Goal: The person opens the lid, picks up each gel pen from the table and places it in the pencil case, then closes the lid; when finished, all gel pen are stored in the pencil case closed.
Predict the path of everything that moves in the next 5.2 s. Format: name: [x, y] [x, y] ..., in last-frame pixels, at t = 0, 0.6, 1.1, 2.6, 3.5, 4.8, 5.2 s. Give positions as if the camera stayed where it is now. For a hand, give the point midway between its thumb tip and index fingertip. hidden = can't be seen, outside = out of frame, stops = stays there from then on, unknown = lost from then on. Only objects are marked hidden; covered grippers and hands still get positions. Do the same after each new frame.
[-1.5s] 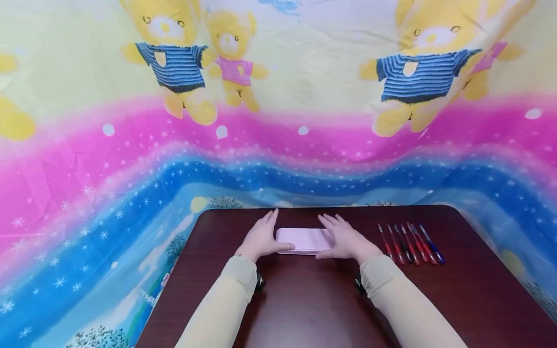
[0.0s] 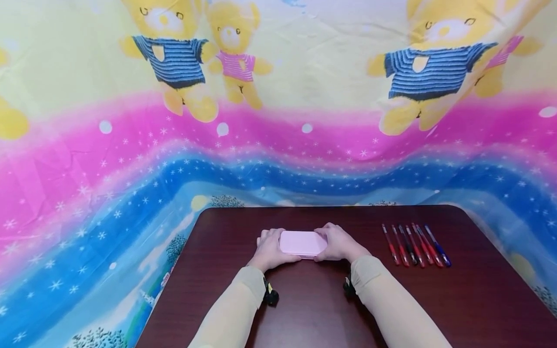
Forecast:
blue gel pen: [438, 246] [438, 246] [438, 246] [438, 246] [438, 246] [435, 242] [422, 229]
right hand: [317, 246] [317, 246] [319, 240] [333, 209] [366, 204] [449, 259] [439, 243]

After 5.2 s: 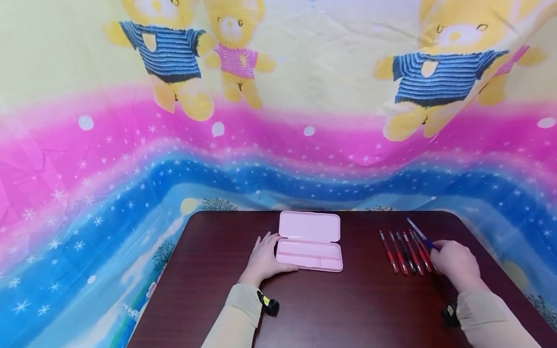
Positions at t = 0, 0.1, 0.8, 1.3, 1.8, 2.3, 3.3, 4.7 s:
blue gel pen: [422, 236] [410, 230] [329, 230] [311, 245] stops
right hand: [438, 250] [427, 242] [348, 236] [326, 249] [325, 250] [326, 250] [424, 248] [436, 263]

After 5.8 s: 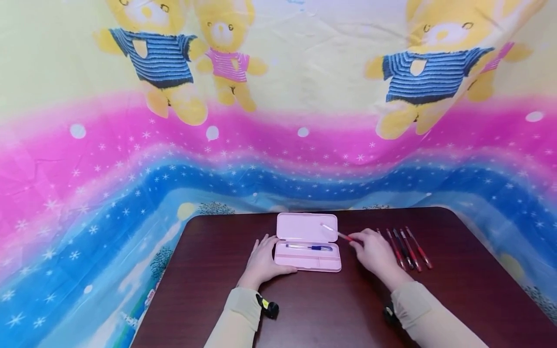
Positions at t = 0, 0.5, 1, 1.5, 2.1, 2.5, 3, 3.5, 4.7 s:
red gel pen: [340, 234] [310, 245] [308, 248] stops
red gel pen: [419, 247] [419, 247] [419, 247] [419, 247] [419, 247] [419, 247] [419, 247] [419, 247] [408, 236]
right hand: [354, 240] [322, 251] [320, 253] [320, 253] [334, 242] [372, 237] [425, 245] [430, 251] [419, 245]

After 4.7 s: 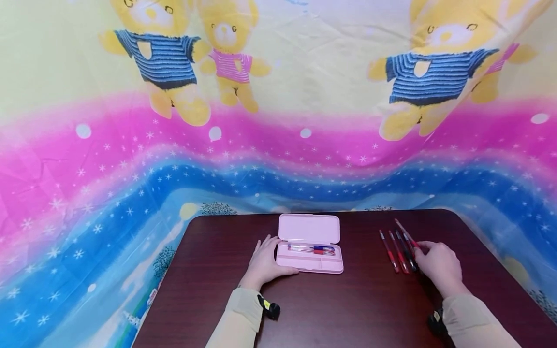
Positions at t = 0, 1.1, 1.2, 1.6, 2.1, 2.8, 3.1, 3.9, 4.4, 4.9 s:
red gel pen: [411, 238] [329, 242] [323, 245] [312, 249] [312, 253] stops
right hand: [422, 248] [341, 248] [336, 250] [325, 256] [324, 257] [336, 248] [361, 240] [418, 246] [424, 254] [424, 258]

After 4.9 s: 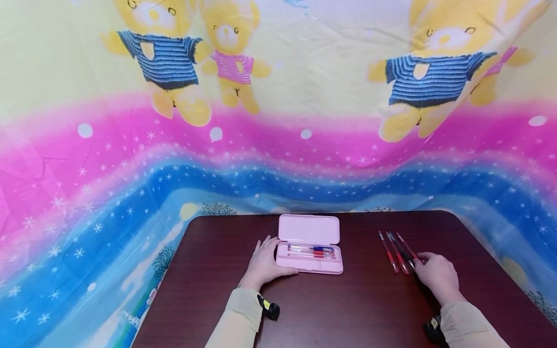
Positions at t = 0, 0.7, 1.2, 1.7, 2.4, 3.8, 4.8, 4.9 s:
red gel pen: [411, 250] [393, 240] [364, 233] [332, 236] [311, 246] [311, 250] stops
right hand: [423, 259] [405, 249] [375, 241] [344, 242] [325, 250] [321, 253] [375, 240] [383, 240]

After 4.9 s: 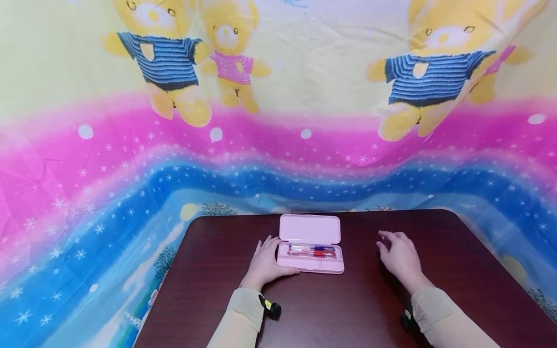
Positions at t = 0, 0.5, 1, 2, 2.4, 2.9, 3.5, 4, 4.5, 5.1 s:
black gel pen: [401, 248] [401, 248] [401, 248] [404, 247] [396, 242] [368, 235] [327, 236] [310, 244] [308, 250] [307, 250]
right hand: [383, 239] [410, 246] [414, 251] [413, 254] [404, 249] [378, 242] [341, 241] [321, 248] stops

